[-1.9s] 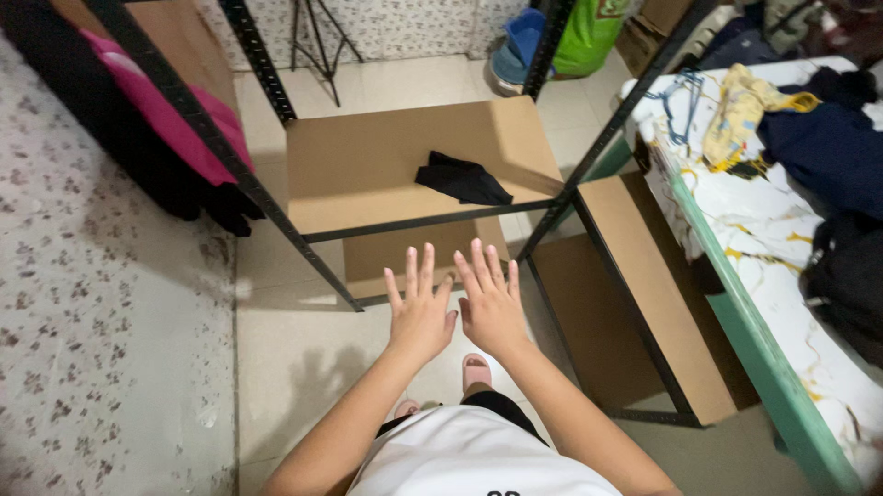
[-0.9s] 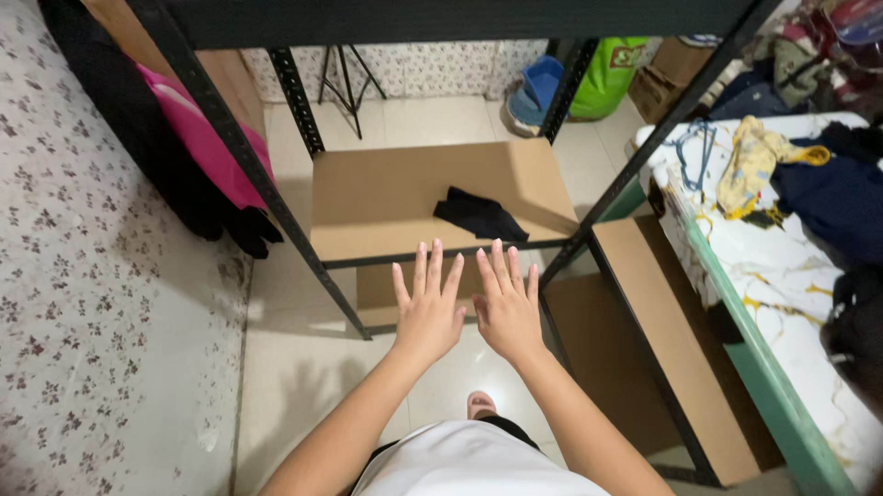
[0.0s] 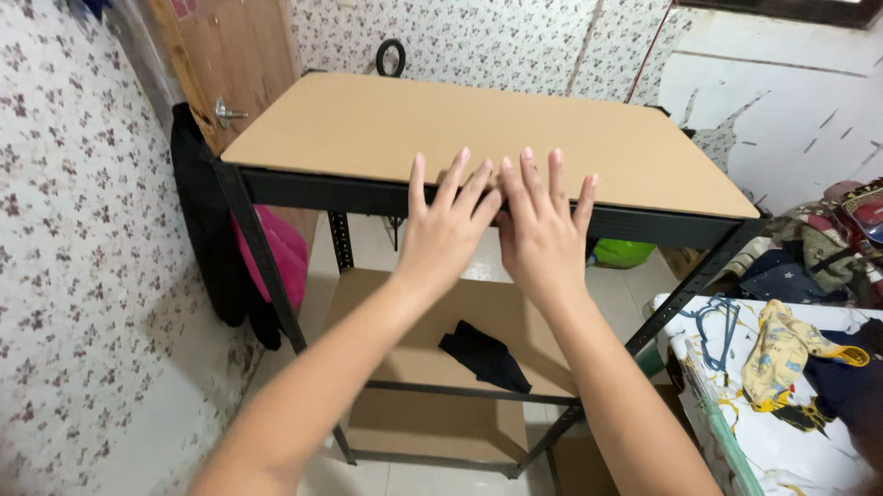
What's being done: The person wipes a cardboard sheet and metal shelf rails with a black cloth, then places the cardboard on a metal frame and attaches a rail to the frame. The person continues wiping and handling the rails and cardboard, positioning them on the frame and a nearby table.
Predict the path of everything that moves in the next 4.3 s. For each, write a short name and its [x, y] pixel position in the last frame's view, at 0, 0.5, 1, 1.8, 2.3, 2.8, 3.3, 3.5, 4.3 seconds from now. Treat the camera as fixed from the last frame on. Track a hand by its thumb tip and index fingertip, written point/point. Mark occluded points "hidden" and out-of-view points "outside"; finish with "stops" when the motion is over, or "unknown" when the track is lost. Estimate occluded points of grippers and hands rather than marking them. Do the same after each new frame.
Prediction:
brown cardboard sheet: [483, 138] [479, 139] [464, 138] [500, 295] outside outside outside outside outside
left hand: [479, 219]/[494, 190] [480, 184]/[499, 164] [467, 158]/[493, 131] [534, 449]/[547, 377] [542, 372]/[506, 310] [436, 365]/[436, 367] outside outside/[411, 495] [383, 462]/[385, 448]
right hand: [508, 217]/[510, 164] [508, 193]/[510, 170] [506, 148]/[500, 136] [547, 370]/[544, 359] outside outside [557, 490]/[559, 489] outside [419, 469]/[431, 462]

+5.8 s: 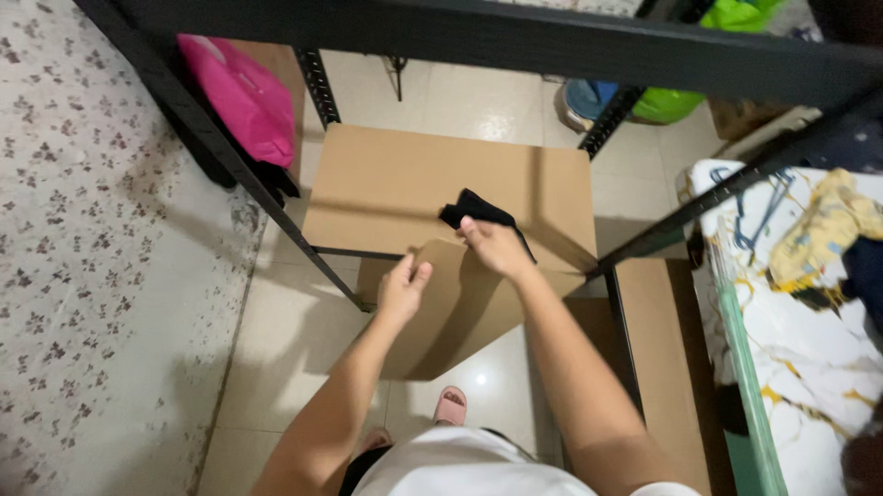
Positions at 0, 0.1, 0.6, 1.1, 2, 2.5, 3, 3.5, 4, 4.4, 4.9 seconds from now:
brown cardboard sheet: [455, 310] [437, 322] [436, 324] [453, 362] [490, 483] [535, 482] [556, 442] [499, 429] [501, 416] [486, 431] [490, 440]
black cloth: [480, 212] [480, 212] [477, 221] [528, 300] [550, 432] [550, 367] [590, 368] [625, 369] [566, 318] [547, 311] [493, 306]
left hand: [428, 265]/[418, 254] [427, 270]/[412, 259] [425, 273]/[413, 262] [458, 293]/[461, 278] [548, 385]/[542, 372] [552, 387]/[537, 375] [534, 369]/[519, 358] [451, 375]/[449, 346] [484, 379]/[483, 361] [452, 382]/[452, 356] [435, 406]/[430, 382]
right hand: [465, 219]/[462, 233] [451, 226]/[447, 240] [478, 238]/[480, 238] [453, 263]/[463, 264] [576, 418]/[600, 396] [609, 357]/[604, 357] [675, 347]/[647, 357] [677, 332]/[652, 350] [613, 323]/[613, 319] [522, 337]/[546, 303] [475, 368]/[481, 326]

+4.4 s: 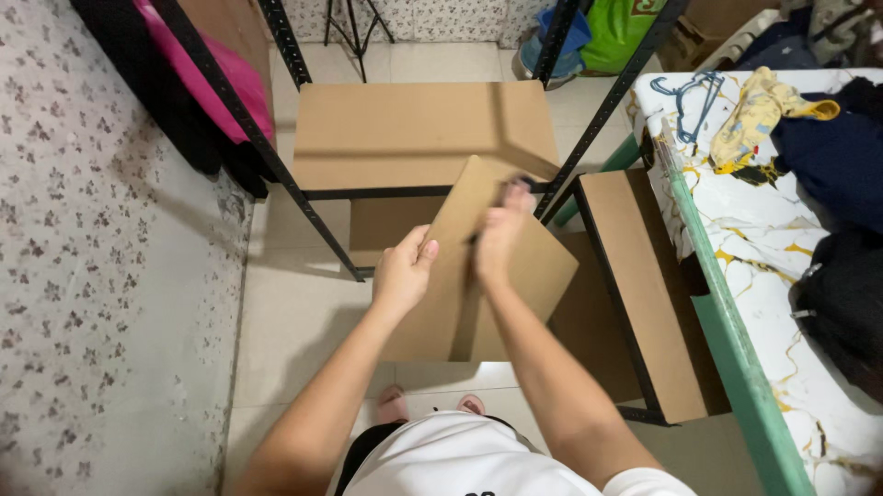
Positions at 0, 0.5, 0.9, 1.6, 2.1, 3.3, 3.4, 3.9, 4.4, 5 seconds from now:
brown cardboard sheet: [466, 282] [472, 295] [440, 302] [372, 332] [370, 314] [408, 286] [406, 278] [413, 300] [400, 254] [367, 214]
black cloth: [508, 193] [458, 167] [450, 220] [414, 275] [449, 270] [448, 202] [501, 185] [465, 186] [370, 240] [436, 251]
left hand: [433, 242]/[431, 226] [422, 270]/[416, 256] [387, 287]/[383, 275] [258, 301]/[218, 264] [320, 309]/[316, 308] [373, 254]/[373, 248] [370, 253]/[372, 245] [365, 250]/[372, 256] [306, 216]/[319, 212] [274, 222]/[287, 215]
right hand: [488, 211]/[506, 185] [449, 217]/[450, 184] [459, 182]/[450, 199] [434, 232]/[437, 250] [457, 228]/[462, 240] [466, 162]/[474, 151] [498, 173]/[526, 155] [448, 200]/[465, 174] [379, 266]/[383, 229] [432, 251]/[455, 224]

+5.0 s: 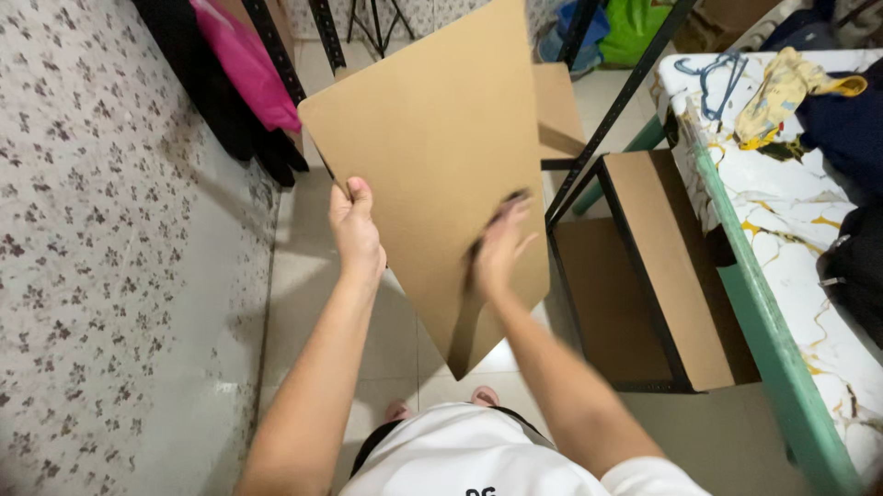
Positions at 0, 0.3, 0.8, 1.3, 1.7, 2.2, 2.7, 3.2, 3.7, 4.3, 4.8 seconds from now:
brown cardboard sheet: [444, 179] [473, 245] [464, 242] [471, 257] [461, 247] [447, 221] [454, 263] [501, 241] [500, 217] [517, 177] [498, 159]
black cloth: [497, 223] [425, 130] [504, 155] [485, 156] [510, 181] [526, 194] [483, 160] [421, 186] [539, 146] [620, 178] [468, 129]
left hand: [362, 183]/[370, 180] [414, 194]/[423, 185] [383, 205]/[393, 204] [445, 214]/[435, 193] [364, 194]/[349, 171] [357, 187]/[366, 179] [354, 218]/[363, 205] [427, 207]/[406, 206] [397, 210]/[389, 219] [380, 216]/[377, 227] [399, 187]/[412, 189]
right hand: [493, 223]/[515, 198] [435, 176]/[423, 145] [540, 117]/[548, 80] [513, 112]/[499, 117] [529, 181]/[530, 149] [506, 218]/[534, 192] [496, 172]/[484, 162] [432, 156]/[449, 179] [560, 143]/[574, 108] [631, 172]/[648, 160] [463, 191]/[464, 157]

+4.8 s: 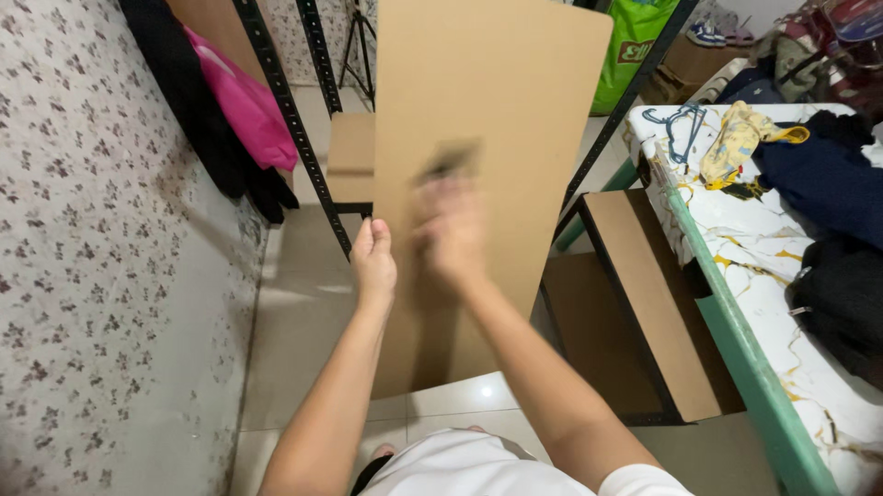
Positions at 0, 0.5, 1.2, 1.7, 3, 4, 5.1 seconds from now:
brown cardboard sheet: [476, 193] [465, 191] [434, 238] [437, 257] [400, 266] [415, 233] [437, 242]
black cloth: [446, 165] [374, 138] [513, 207] [558, 207] [497, 144] [353, 237] [381, 256]
left hand: [378, 222]/[391, 223] [375, 224]/[381, 227] [423, 266]/[380, 235] [309, 230]/[331, 224] [322, 229]/[340, 241] [305, 226]/[323, 229] [334, 244]/[357, 241]
right hand: [443, 225]/[442, 192] [403, 166]/[400, 116] [490, 197]/[501, 184] [543, 199]/[552, 185] [463, 159]/[482, 122] [357, 279]/[353, 238] [411, 273]/[396, 250]

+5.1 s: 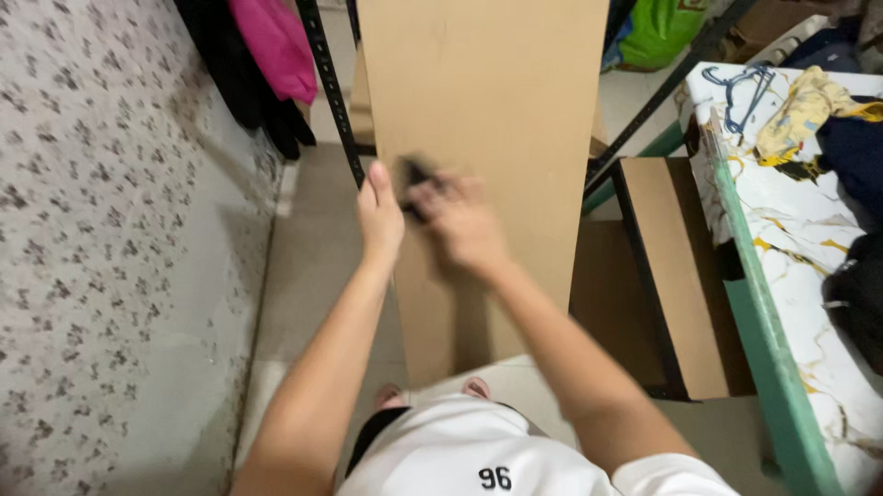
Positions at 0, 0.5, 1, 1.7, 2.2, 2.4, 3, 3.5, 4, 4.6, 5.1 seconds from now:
brown cardboard sheet: [483, 172] [464, 177] [470, 173] [484, 176] [474, 181] [476, 179] [461, 177] [468, 178] [476, 180] [465, 179] [485, 164]
black cloth: [419, 182] [506, 175] [552, 177] [529, 186] [471, 214] [486, 216] [521, 233] [494, 240] [503, 233] [490, 234] [432, 287]
left hand: [374, 161]/[396, 162] [371, 170]/[394, 176] [369, 165]/[389, 173] [404, 206]/[416, 205] [396, 204]/[409, 203] [394, 204]/[405, 202] [389, 204]/[406, 205] [391, 206]/[404, 205] [395, 205]/[413, 207] [390, 200]/[407, 200] [398, 167]/[415, 171]
right hand: [449, 203]/[436, 177] [498, 204]/[507, 173] [529, 200]/[547, 172] [513, 200]/[549, 177] [477, 226]/[483, 199] [493, 231]/[483, 212] [536, 222]/[549, 204] [506, 252]/[495, 221] [518, 230]/[491, 204] [496, 252]/[498, 231] [462, 289]/[454, 265]

